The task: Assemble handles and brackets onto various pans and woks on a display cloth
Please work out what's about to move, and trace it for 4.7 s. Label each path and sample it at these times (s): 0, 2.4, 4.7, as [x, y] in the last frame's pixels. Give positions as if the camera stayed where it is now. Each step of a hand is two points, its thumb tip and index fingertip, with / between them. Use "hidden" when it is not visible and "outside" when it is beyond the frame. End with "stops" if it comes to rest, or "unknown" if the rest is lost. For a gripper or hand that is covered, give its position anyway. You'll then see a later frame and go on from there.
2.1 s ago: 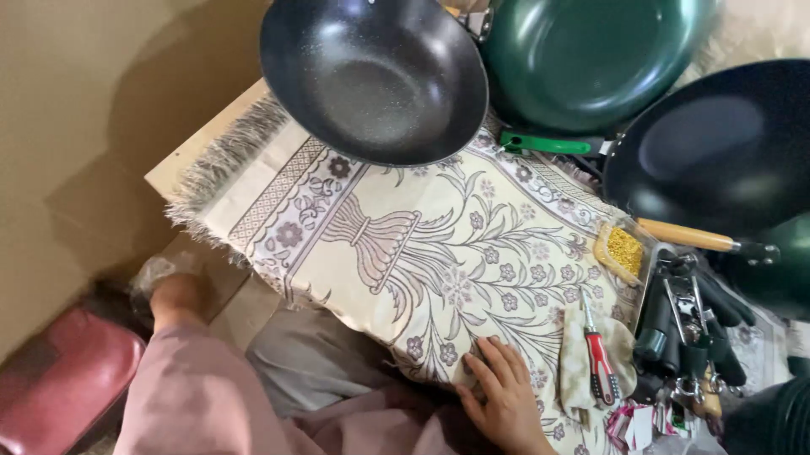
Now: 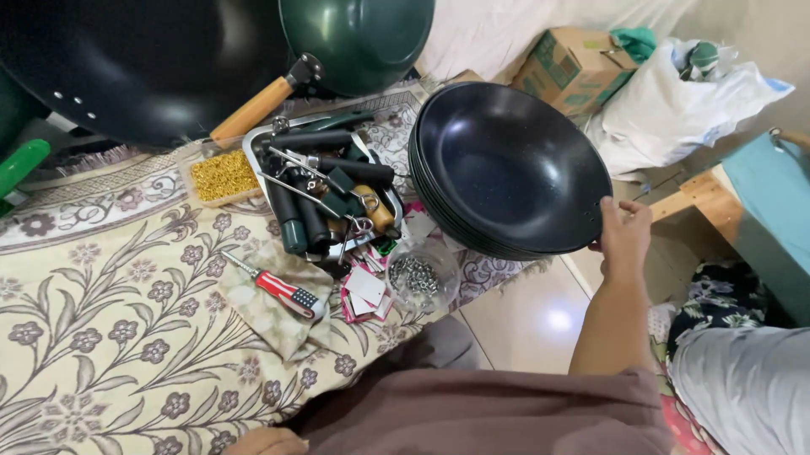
green wok with black speckled interior: [513, 167] [364, 212] [178, 320]
left hand: [278, 444]/[304, 442] outside unknown
right hand: [608, 198]/[621, 205] [366, 403]/[478, 266] [313, 300]/[325, 298]

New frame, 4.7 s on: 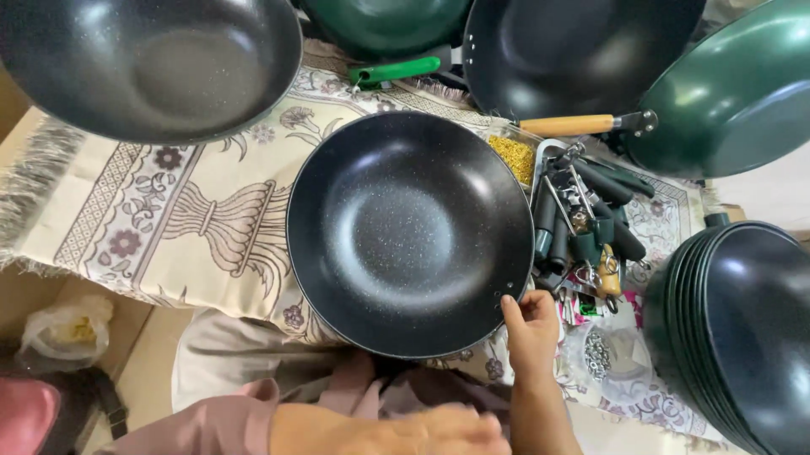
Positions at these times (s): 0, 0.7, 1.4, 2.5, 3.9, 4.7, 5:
green wok with black speckled interior: [410, 234] [405, 238] [407, 259] [355, 236] [378, 228] [391, 261] [397, 242]
right hand: [508, 298]/[519, 305] [484, 253]/[502, 222] [524, 260]/[526, 234] [445, 308]/[448, 287] [496, 285]/[515, 267] [472, 332]/[466, 305] [466, 328]/[457, 298]

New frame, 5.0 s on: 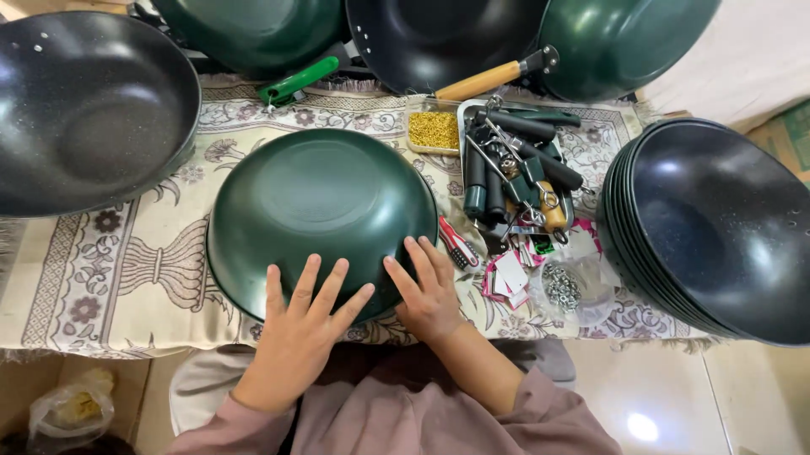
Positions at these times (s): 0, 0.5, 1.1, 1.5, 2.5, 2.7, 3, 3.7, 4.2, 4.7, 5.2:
green wok with black speckled interior: [323, 225] [313, 209] [307, 211] [303, 211] [296, 208] stops
left hand: [331, 314]/[370, 285] [315, 306]/[342, 278] [340, 309]/[333, 273] [333, 302]/[322, 266] [330, 298]/[325, 264] [330, 298]/[326, 267] [336, 296]/[330, 269] [481, 266]/[492, 235] [475, 249]/[480, 208] [472, 252]/[479, 213] [471, 254]/[478, 215]
right hand: [402, 285]/[388, 260] [381, 280]/[363, 266] [373, 285]/[358, 274] [374, 284]/[368, 267] [455, 254]/[458, 241] [452, 265]/[458, 253] [476, 308]/[476, 298] [563, 238]/[560, 228] [530, 186]/[527, 177] [516, 169]/[510, 169] [488, 137]/[491, 138]

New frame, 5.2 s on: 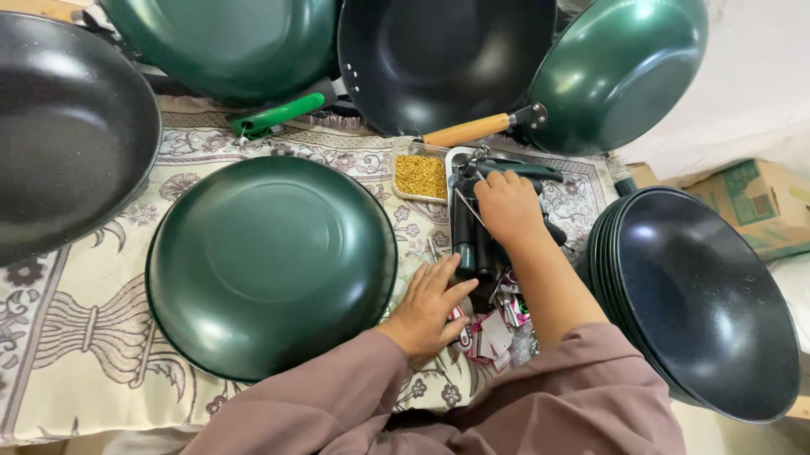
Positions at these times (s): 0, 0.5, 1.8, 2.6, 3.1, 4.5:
metal handle bracket: hidden hidden hidden [454, 248] [438, 256] [406, 280]
black pan handle with hanging loop: [552, 231] hidden [536, 209] [516, 249] [530, 208] [533, 242]
left hand: [466, 320]/[476, 281] [465, 317]/[475, 279] [465, 309]/[474, 276] [447, 282]/[418, 233] [420, 261]/[418, 241] [203, 362]/[146, 328]
right hand: [484, 193]/[487, 194] [500, 183]/[499, 178] [546, 229]/[553, 211] [500, 258]/[504, 230] [527, 224]/[534, 200] [403, 281]/[394, 281]

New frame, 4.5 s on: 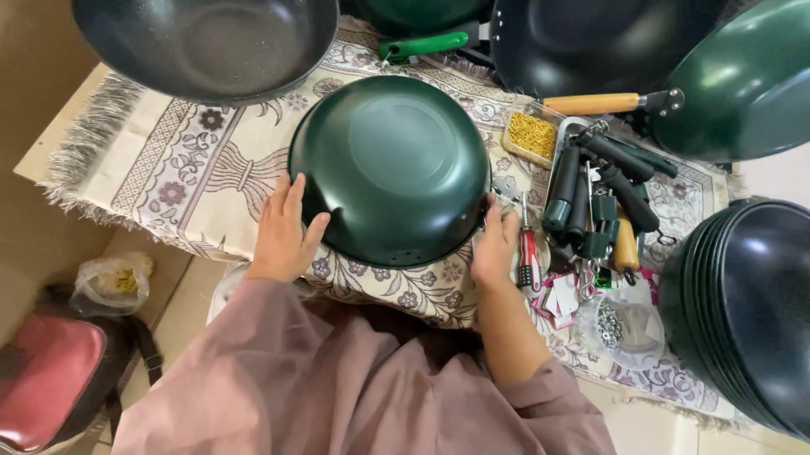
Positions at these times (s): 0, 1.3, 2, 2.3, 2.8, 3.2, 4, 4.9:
green wok with black speckled interior: [390, 171] [383, 204] [421, 193] [425, 191] [424, 196] [427, 198] [430, 194] [430, 192]
metal handle bracket: [501, 209] [527, 272] [482, 275] [469, 276] [466, 303] [470, 302] [465, 300] [467, 294]
left hand: [328, 216]/[296, 176] [385, 291]/[414, 276] [424, 278]/[456, 256] [447, 273]/[460, 264] [444, 283]/[462, 269] [434, 278]/[450, 270] [446, 284]/[453, 278] [450, 283]/[457, 273]
right hand: [499, 208]/[489, 208] [519, 294]/[518, 277] [500, 297]/[498, 297] [457, 303]/[469, 300] [464, 310]/[461, 300] [469, 305]/[466, 295] [462, 291]/[458, 283] [471, 285]/[470, 279]

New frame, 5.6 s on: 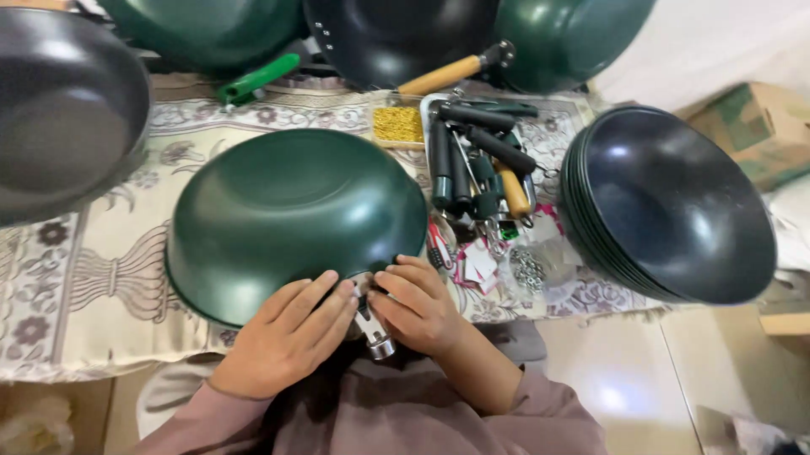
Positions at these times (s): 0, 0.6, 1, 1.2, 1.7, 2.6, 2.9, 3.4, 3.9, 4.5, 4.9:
green wok with black speckled interior: [296, 227] [309, 215] [303, 217] [298, 215] [279, 220] [272, 224] [259, 227] [259, 227] [283, 219] [296, 220] [298, 221]
metal handle bracket: [368, 313] [373, 302] [365, 305] [362, 302] [345, 306] [339, 306] [329, 309] [327, 307] [348, 297] [361, 296] [355, 300]
left hand: [341, 325]/[355, 302] [340, 314]/[359, 291] [332, 309]/[350, 293] [329, 310]/[346, 290] [320, 311]/[329, 292] [311, 308]/[319, 292] [302, 310]/[314, 291] [296, 315]/[313, 290] [301, 314]/[316, 290] [319, 361]/[324, 341] [339, 299]/[323, 268]
right hand: [377, 305]/[371, 297] [559, 263]/[556, 255] [546, 267]/[538, 267] [534, 267]/[532, 265] [524, 270]/[517, 266] [379, 299]/[385, 291] [362, 285]/[372, 271] [359, 276]/[357, 254] [363, 287]/[348, 254] [360, 267]/[356, 274] [355, 276]/[352, 262]

